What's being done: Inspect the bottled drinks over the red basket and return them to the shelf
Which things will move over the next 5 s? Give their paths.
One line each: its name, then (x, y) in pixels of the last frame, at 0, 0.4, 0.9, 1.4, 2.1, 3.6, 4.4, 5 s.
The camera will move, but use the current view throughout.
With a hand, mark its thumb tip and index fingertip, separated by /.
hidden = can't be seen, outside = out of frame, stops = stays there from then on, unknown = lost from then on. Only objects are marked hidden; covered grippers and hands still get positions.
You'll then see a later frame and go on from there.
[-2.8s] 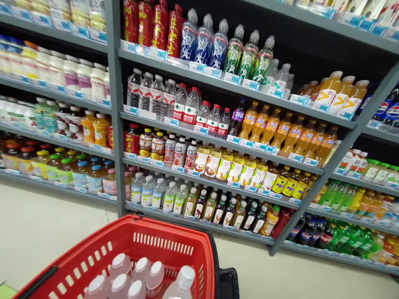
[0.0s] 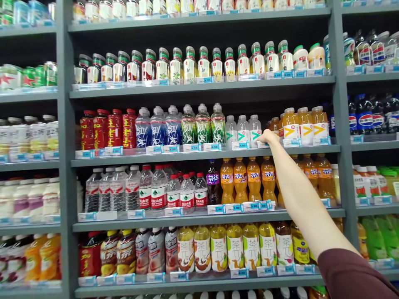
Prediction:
right hand: (257, 142)/(264, 136) (263, 125)/(269, 124) unknown

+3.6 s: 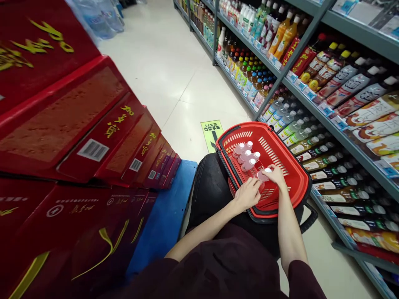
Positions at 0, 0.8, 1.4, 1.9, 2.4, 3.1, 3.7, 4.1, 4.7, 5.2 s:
pale drink bottle with white and teal V label: (264, 175) (272, 185) (270, 186) stops
left hand: (258, 192)/(262, 183) (262, 195)/(264, 177) (265, 199)/(267, 178) (263, 202)/(265, 178) (262, 207)/(265, 179) (262, 207)/(266, 179) (263, 207)/(266, 179) (263, 208)/(267, 179) (264, 206)/(267, 181) (264, 203)/(265, 180)
right hand: (262, 172)/(266, 170) (302, 173)/(291, 176) (292, 169)/(288, 178) (288, 172)/(283, 174) (286, 171)/(281, 175) (286, 172)/(281, 175) (287, 172)/(282, 175) (286, 172)/(282, 175) (289, 174)/(285, 178) (289, 172)/(286, 178)

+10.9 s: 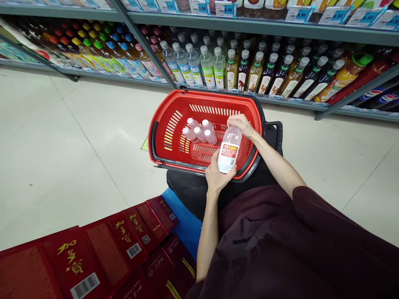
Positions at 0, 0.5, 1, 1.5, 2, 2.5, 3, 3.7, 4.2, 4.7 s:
left hand: (232, 165)/(218, 151) (233, 165)/(219, 150) (228, 163)/(217, 151) (224, 163)/(217, 152) (226, 162)/(213, 150) (226, 164)/(217, 150) (226, 165)/(217, 150) (226, 166)/(221, 151) (226, 166)/(220, 159) (227, 167)/(216, 161)
right hand: (226, 121)/(230, 130) (226, 119)/(231, 129) (223, 123)/(227, 128) (222, 123)/(226, 127) (224, 123)/(224, 123) (224, 127)/(224, 126) (222, 127)/(223, 129) stops

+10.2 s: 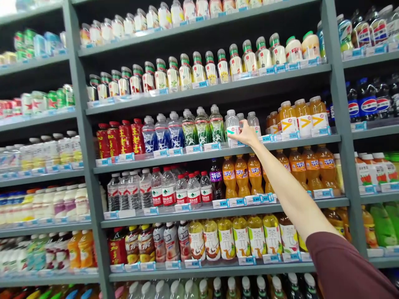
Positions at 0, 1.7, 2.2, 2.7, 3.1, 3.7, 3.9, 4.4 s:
right hand: (229, 136)/(239, 123) (232, 142)/(237, 134) outside unknown

